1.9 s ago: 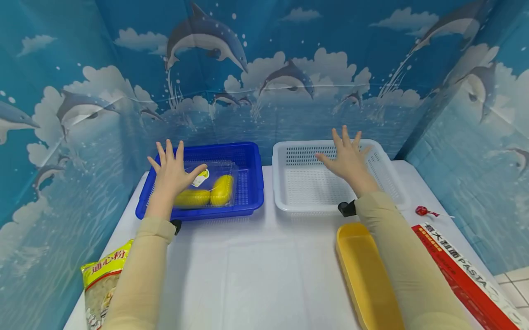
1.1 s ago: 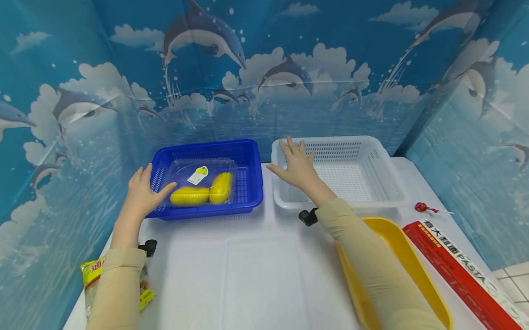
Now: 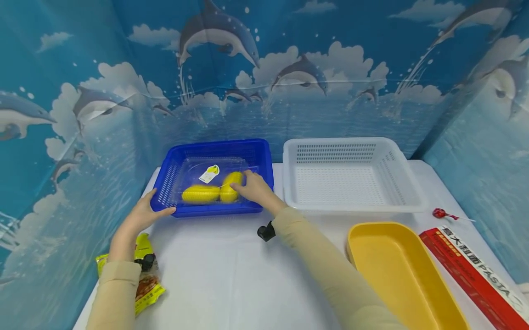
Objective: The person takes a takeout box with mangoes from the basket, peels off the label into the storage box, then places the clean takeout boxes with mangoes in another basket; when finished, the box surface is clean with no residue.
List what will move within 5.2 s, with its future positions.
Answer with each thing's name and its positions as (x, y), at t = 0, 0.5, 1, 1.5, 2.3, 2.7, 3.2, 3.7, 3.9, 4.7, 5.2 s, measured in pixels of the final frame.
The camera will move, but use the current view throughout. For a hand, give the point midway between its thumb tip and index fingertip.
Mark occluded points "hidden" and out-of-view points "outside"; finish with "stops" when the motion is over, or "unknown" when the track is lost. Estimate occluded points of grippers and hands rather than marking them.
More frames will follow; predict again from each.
clear plastic takeout box with mangoes: (211, 182) (212, 181) (206, 161) (248, 195) (279, 263) (282, 256) stops
white and yellow mango label: (209, 173) (210, 174) (207, 153) (251, 184) (279, 253) (280, 246) (279, 245) (279, 247) (279, 246) (277, 248) (276, 251)
right hand: (246, 178) (245, 188) (252, 162) (306, 192) (332, 264) (331, 258) (331, 259) (330, 259) (330, 258) (288, 245) (286, 245)

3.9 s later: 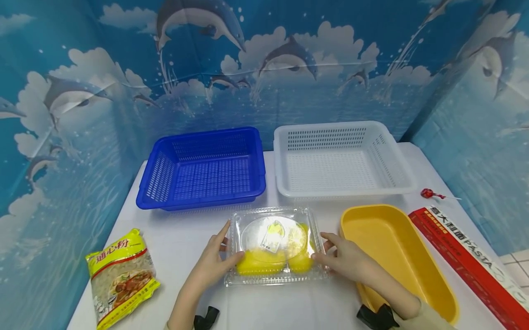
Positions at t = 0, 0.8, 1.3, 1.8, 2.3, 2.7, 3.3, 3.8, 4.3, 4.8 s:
white and yellow mango label: (273, 237) (271, 239) (269, 241) (272, 240) (361, 226) (378, 264) stops
right hand: (324, 245) (281, 235) (279, 235) (283, 227) (369, 213) (380, 250) (381, 253) (386, 227) (423, 173) (415, 171)

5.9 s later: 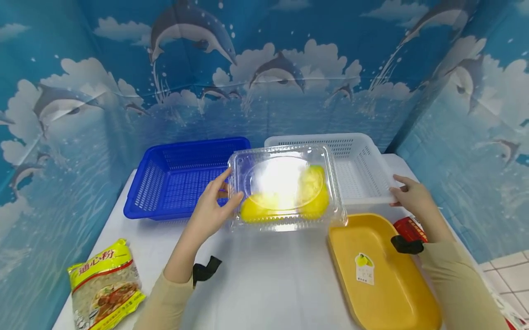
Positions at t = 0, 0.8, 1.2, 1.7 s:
clear plastic takeout box with mangoes: (285, 188) (312, 177) (315, 178) (319, 179)
left hand: (245, 181) (290, 160) (294, 166) (292, 169)

